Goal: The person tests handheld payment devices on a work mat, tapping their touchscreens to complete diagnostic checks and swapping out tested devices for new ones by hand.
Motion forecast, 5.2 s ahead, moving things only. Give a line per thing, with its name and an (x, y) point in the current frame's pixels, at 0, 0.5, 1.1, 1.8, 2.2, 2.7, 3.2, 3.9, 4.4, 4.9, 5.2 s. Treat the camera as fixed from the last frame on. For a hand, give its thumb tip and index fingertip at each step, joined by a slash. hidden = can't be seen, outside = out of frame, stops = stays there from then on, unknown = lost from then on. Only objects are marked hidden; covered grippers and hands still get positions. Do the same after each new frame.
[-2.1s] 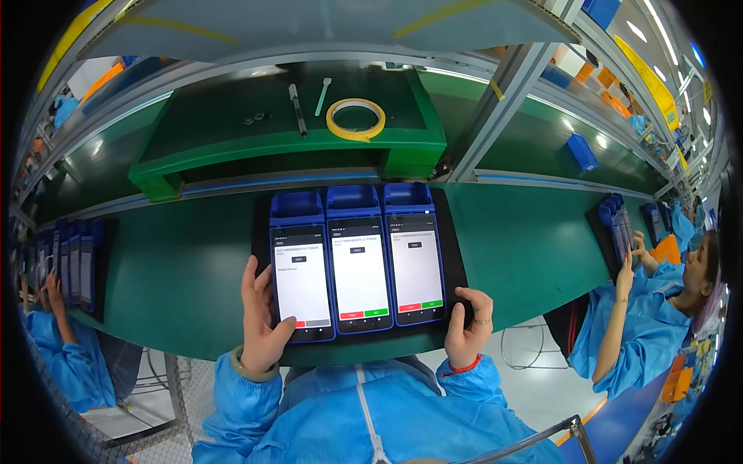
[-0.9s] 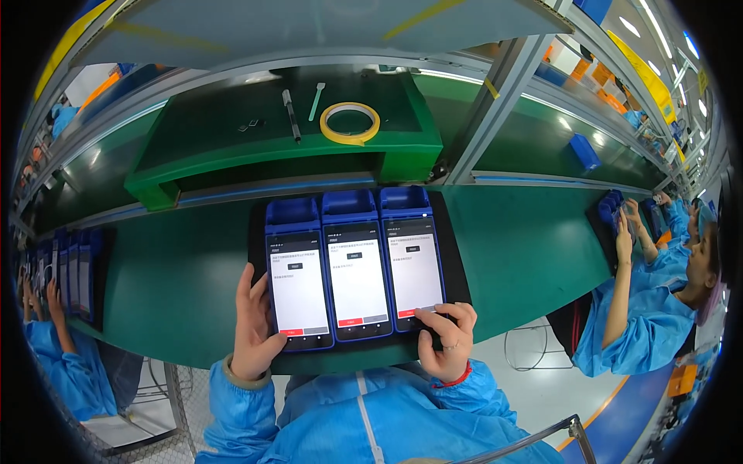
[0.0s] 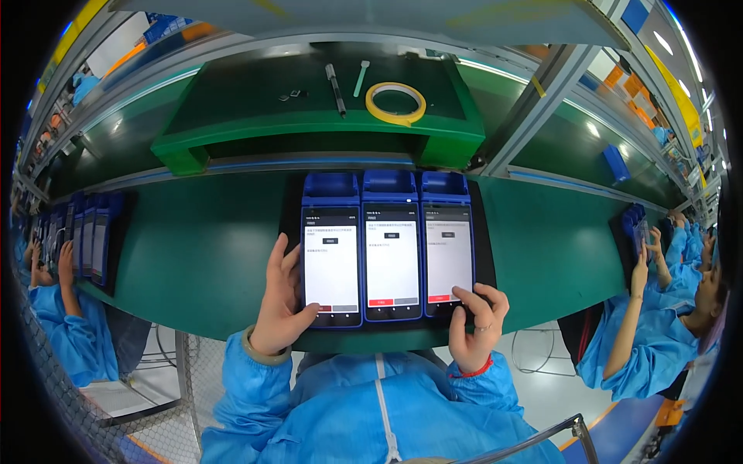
blue payment terminal: (331, 249) (331, 249) (331, 249) (331, 249) (331, 249) (331, 249) (331, 249) (503, 242) (526, 242) stops
blue payment terminal: (391, 246) (391, 246) (391, 246) (391, 246) (391, 246) (391, 246) (391, 246) (539, 241) (555, 240) stops
blue payment terminal: (447, 245) (447, 245) (447, 245) (447, 245) (447, 245) (447, 245) (447, 245) (566, 241) (578, 241) stops
black work mat: (389, 253) (389, 253) (389, 253) (389, 253) (389, 253) (389, 253) (389, 253) (523, 245) (543, 244) stops
blue payment terminal: hidden hidden (125, 251) (125, 251) (125, 251) (125, 251) (136, 261) (279, 261) (314, 259) (325, 248) (322, 246)
blue payment terminal: hidden hidden (152, 249) (152, 249) (152, 249) (152, 249) (171, 255) (352, 253) (384, 251) stops
blue payment terminal: hidden hidden (188, 256) (188, 256) (188, 256) (188, 256) (214, 256) (420, 255) (449, 254) stops
black work mat: hidden hidden (166, 256) (166, 256) (166, 256) (166, 256) (186, 262) (348, 261) (379, 257) stops
left hand: (314, 309)/(285, 237) (311, 311)/(287, 237) (311, 316)/(285, 237) (309, 321)/(290, 237) (319, 315)/(290, 234) (110, 247)/(111, 236) (120, 233)/(125, 240) (234, 241)/(226, 216) (281, 234)/(280, 210) (303, 250)/(288, 208) (309, 306)/(275, 235)
right hand: (460, 312)/(458, 296) (478, 310)/(480, 297) (469, 314)/(467, 304) (420, 337)/(419, 322) (432, 328)/(432, 308) (527, 294)/(529, 283) (520, 304)/(520, 294) (512, 323)/(512, 308) (487, 257)/(485, 232) (479, 285)/(490, 253) (458, 337)/(466, 312)

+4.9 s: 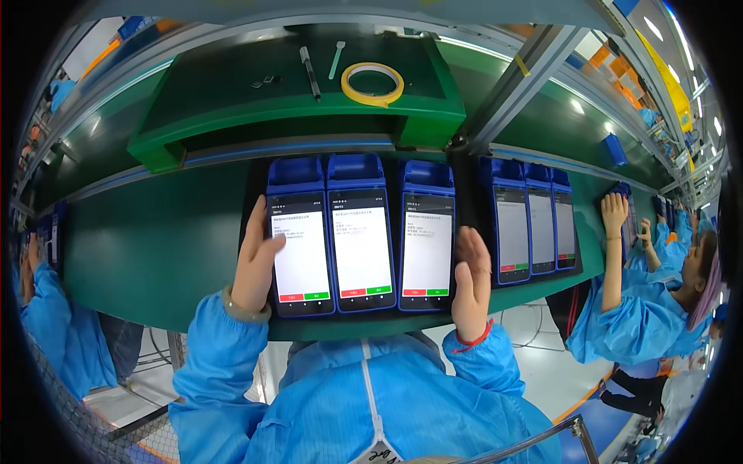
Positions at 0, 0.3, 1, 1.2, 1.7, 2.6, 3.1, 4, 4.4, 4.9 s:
blue payment terminal: (300, 238) (297, 236) (297, 236) (297, 236) (280, 245) (292, 236) stops
blue payment terminal: (361, 234) (356, 232) (356, 232) (356, 232) (343, 236) (353, 235) stops
blue payment terminal: (426, 237) (426, 237) (426, 237) (426, 237) (395, 235) (412, 237) stops
left hand: (279, 241)/(263, 199) (289, 295)/(251, 228) (305, 292)/(256, 228) (279, 283)/(245, 217) (232, 183)/(248, 162) (185, 194)/(201, 176) (197, 208)/(213, 187) (286, 302)/(250, 233) (285, 303)/(250, 236) (283, 307)/(249, 234)
right hand: (459, 267)/(470, 233) (439, 319)/(446, 295) (422, 302)/(432, 274) (448, 267)/(471, 234) (418, 173)/(408, 167) (517, 281)/(530, 272) (513, 287)/(530, 274) (441, 312)/(444, 296) (438, 316)/(442, 300) (432, 317)/(433, 303)

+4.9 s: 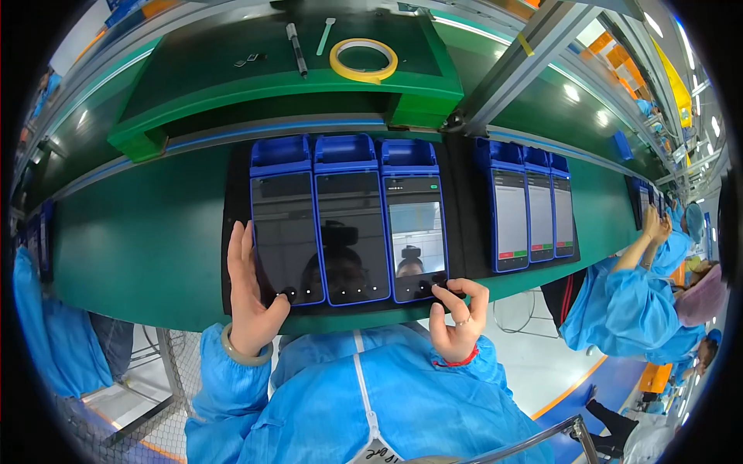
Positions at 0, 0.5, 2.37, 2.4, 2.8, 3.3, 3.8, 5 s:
left hand: (278, 300)/(239, 222) (274, 304)/(240, 223) (276, 293)/(240, 218) (277, 293)/(240, 219) (294, 282)/(244, 219) (285, 284)/(241, 220) (260, 263)/(223, 214) (266, 280)/(235, 222)
right hand: (433, 304)/(436, 290) (417, 310)/(414, 295) (421, 307)/(420, 284) (419, 308)/(420, 285) (413, 311)/(414, 290) (412, 305)/(416, 283) (447, 281)/(471, 247) (442, 297)/(456, 250)

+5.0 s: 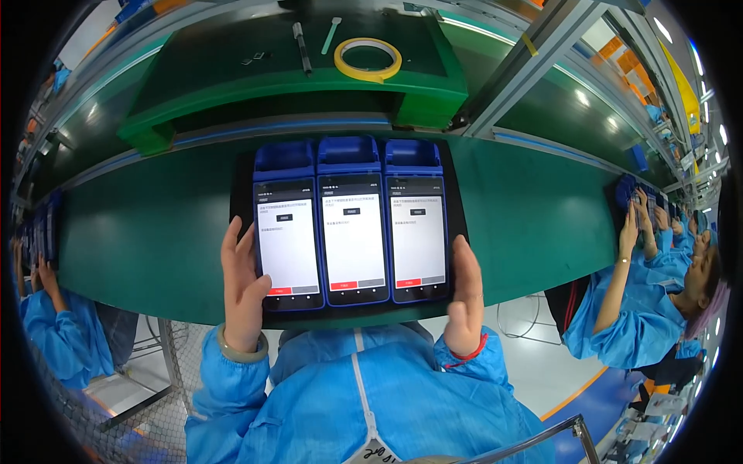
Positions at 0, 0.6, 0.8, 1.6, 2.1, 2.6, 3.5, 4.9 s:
blue payment terminal: (288, 226) (288, 226) (288, 226) (288, 226) (288, 226) (288, 226) (288, 226) (332, 215)
blue payment terminal: (353, 222) (353, 222) (353, 222) (353, 222) (353, 222) (353, 222) (353, 222) (387, 213)
black work mat: (349, 231) (349, 231) (349, 231) (349, 231) (349, 231) (349, 231) (349, 231) (363, 215)
left hand: (264, 277)/(237, 217) (263, 299)/(236, 226) (263, 302)/(236, 227) (273, 291)/(239, 225) (271, 300)/(240, 226) (265, 312)/(239, 226) (258, 302)/(240, 224) (296, 247)/(310, 185)
right hand: (441, 301)/(457, 254) (428, 308)/(428, 290) (415, 307)/(416, 285) (433, 305)/(431, 287) (436, 308)/(434, 294) (396, 322)/(393, 301) (469, 290)/(477, 268) (214, 242)/(222, 233)

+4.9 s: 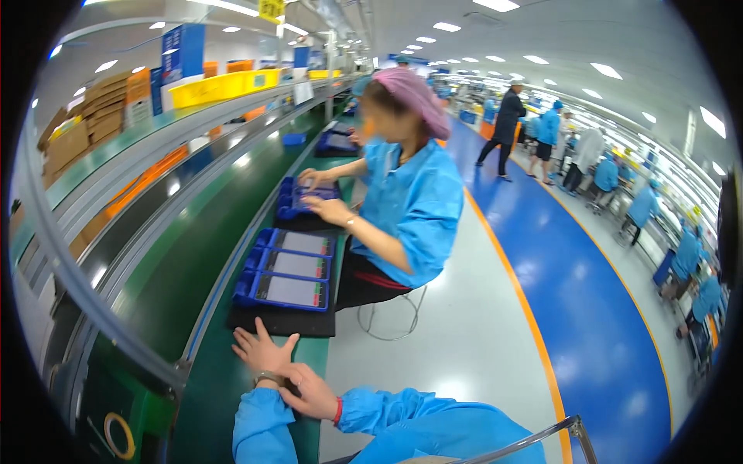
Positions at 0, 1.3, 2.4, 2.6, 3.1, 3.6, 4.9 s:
left hand: (296, 337)/(255, 320) outside outside unknown

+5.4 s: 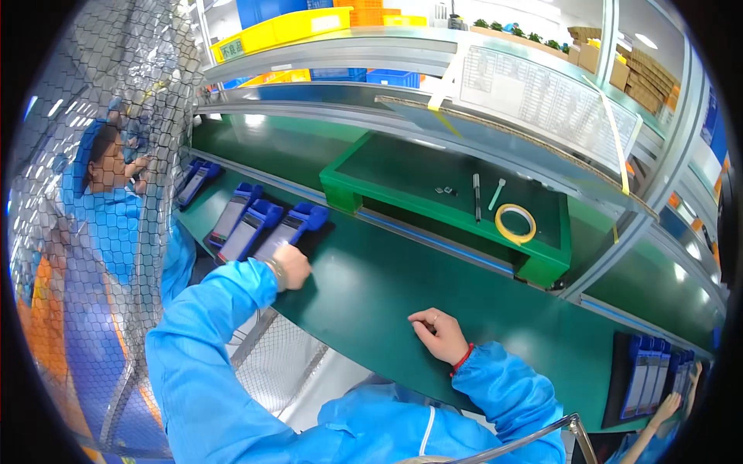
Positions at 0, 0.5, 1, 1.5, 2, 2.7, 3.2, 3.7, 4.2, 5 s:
blue payment terminal: (234, 215) (377, 290) (409, 298) (418, 310) (419, 307) (419, 307) (419, 307) (419, 307) (420, 305) (414, 309)
blue payment terminal: (248, 232) (412, 324) (453, 337) (456, 336) (452, 339) (460, 325) (460, 325) (460, 325) (459, 327) (457, 330)
blue payment terminal: (288, 234) (486, 334) (519, 341) (503, 344) (503, 341) (503, 341) (503, 341) (503, 341) (495, 345) (496, 347)
black work mat: (265, 238) (420, 318) (459, 326) stops
left hand: (297, 278)/(293, 276) (485, 405)/(488, 397) (394, 262)/(394, 249) (406, 283)/(412, 262) (401, 347)/(397, 288) (395, 353)/(395, 288) (396, 343)/(387, 284) (397, 315)/(391, 276) (406, 270)/(414, 255) (382, 294)/(384, 266)
right hand: (416, 324)/(411, 318) (501, 341)/(493, 336) (551, 332)/(545, 321) (526, 340)/(529, 324) (436, 409)/(510, 369) (433, 412)/(454, 394) (486, 413)/(502, 396) (521, 381)/(526, 365) (530, 325)/(526, 311) (539, 366)/(540, 355)

